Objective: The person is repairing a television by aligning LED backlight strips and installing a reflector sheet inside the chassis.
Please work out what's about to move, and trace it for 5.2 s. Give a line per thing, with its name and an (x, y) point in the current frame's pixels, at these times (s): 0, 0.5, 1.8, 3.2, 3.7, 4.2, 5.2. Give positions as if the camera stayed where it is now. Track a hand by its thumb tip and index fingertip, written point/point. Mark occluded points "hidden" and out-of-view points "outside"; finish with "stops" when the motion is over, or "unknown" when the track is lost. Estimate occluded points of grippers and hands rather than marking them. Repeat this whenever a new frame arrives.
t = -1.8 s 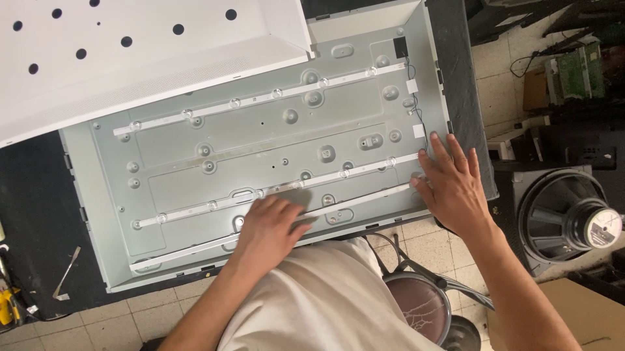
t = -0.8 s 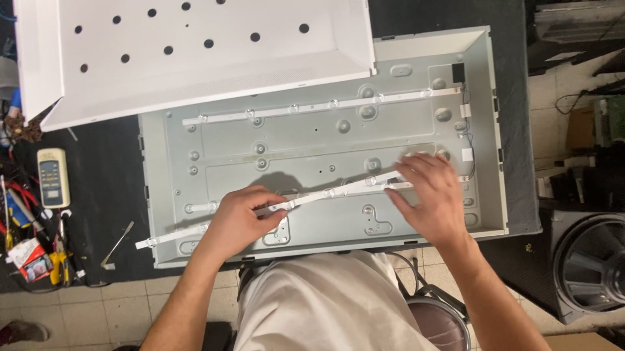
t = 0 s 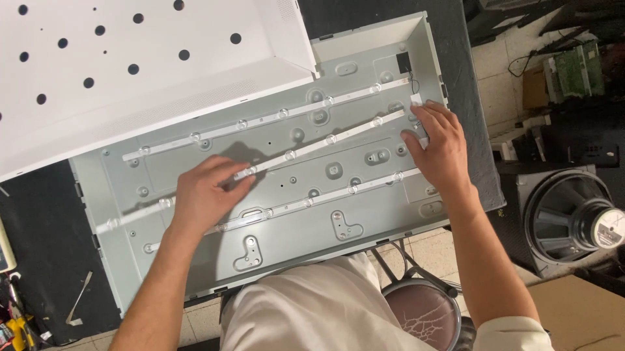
white LED backlight strip: (254, 171) (264, 165) (273, 164) (273, 163) (276, 163) (283, 162) (275, 166)
left hand: (253, 178)/(249, 166) (265, 172)/(259, 160) (276, 170)/(269, 158) (274, 168)/(271, 157) (277, 169)/(274, 158) (274, 172)/(267, 164) (154, 198)/(158, 196)
right hand: (404, 132)/(414, 108) (421, 126)/(426, 124) (424, 125)/(417, 119) (372, 135)/(372, 135) (369, 139)/(371, 136) (358, 158)/(360, 143) (360, 158)/(363, 141)

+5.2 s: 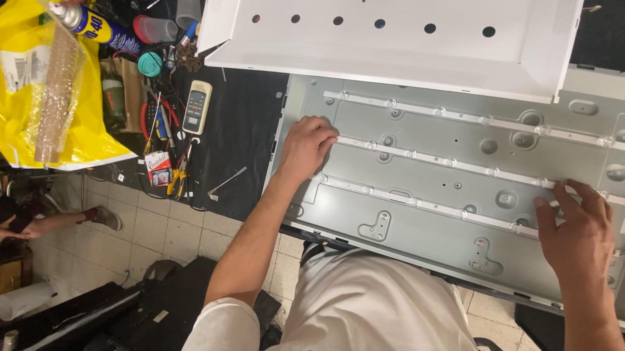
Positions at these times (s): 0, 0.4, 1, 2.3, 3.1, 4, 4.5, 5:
white LED backlight strip: (451, 164) (450, 164) (450, 164) (463, 164) (468, 164) (463, 166) stops
left hand: (332, 136)/(337, 136) (334, 139)/(337, 138) (337, 147)/(336, 146) (464, 214)/(450, 161) (553, 234)/(524, 199) (425, 134)/(415, 130) (289, 152)/(291, 163) (347, 173)/(347, 174)
right hand: (541, 203)/(555, 187) (541, 205)/(555, 187) (541, 204)/(556, 188) (522, 208)/(561, 187) (537, 214)/(574, 191) (590, 163)/(616, 151) outside outside

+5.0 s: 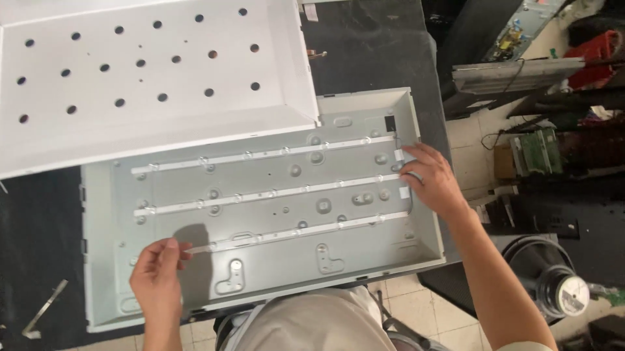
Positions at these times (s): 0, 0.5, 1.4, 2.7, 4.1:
left hand: (173, 243)/(176, 243) (218, 262)/(221, 263) (223, 269)/(224, 267) (217, 271)/(219, 269) (40, 245)/(50, 243)
right hand: (403, 177)/(402, 176) (403, 177)/(402, 176) (403, 179)/(400, 178) (410, 204)/(426, 176) (375, 116)/(383, 106)

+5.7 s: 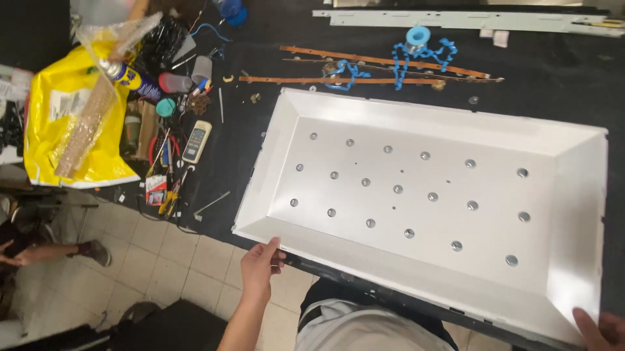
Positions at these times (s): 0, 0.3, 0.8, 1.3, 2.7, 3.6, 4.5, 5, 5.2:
left hand: (276, 238)/(275, 254) (273, 239)/(267, 259) (270, 240)/(265, 259) (260, 239)/(261, 252) (259, 236)/(257, 252) (262, 239)/(258, 254) (305, 231)/(290, 208) (304, 233)/(293, 208) (311, 235)/(295, 215)

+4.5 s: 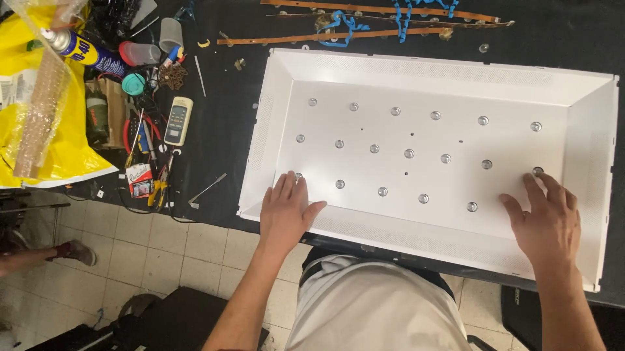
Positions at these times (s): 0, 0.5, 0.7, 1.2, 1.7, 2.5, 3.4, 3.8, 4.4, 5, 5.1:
left hand: (323, 204)/(302, 181) (321, 206)/(305, 181) (330, 208)/(309, 188) (408, 225)/(388, 202) (435, 227)/(419, 207) (427, 221)/(420, 208) (467, 217)/(463, 210) (452, 205)/(452, 208) (310, 290)/(299, 278) (467, 252)/(460, 230) (503, 244)/(502, 214)
right hand: (505, 198)/(525, 178) (506, 202)/(523, 183) (505, 201)/(522, 182) (504, 196)/(522, 180) (498, 197)/(515, 179) (476, 202)/(476, 200) outside outside outside (523, 221)/(539, 201) (521, 214)/(536, 192)

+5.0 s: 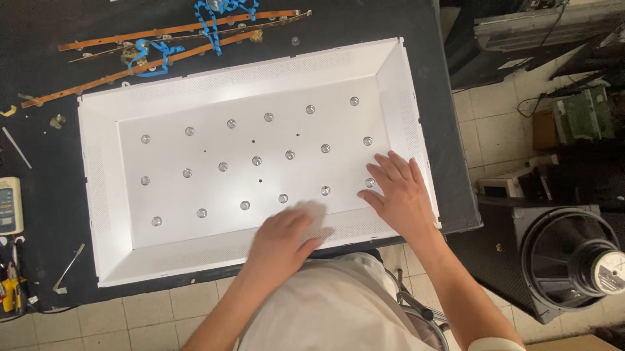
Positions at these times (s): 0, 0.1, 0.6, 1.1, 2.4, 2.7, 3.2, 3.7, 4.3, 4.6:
left hand: (319, 238)/(310, 220) (348, 218)/(342, 191) (380, 186)/(365, 150) (381, 184)/(366, 150) (372, 136)/(348, 106) (372, 135)/(348, 105) (336, 145)/(310, 121) (281, 147)/(259, 132) (201, 155)/(184, 145) (163, 161)/(149, 151)
right hand: (363, 190)/(369, 168) (361, 184)/(369, 160) (368, 166)/(373, 147) (369, 168)/(375, 146) (353, 122)/(356, 94) (357, 118)/(355, 95) (324, 122)/(317, 104) (272, 128)/(267, 111) (200, 142)/(194, 124) (163, 149)/(158, 130)

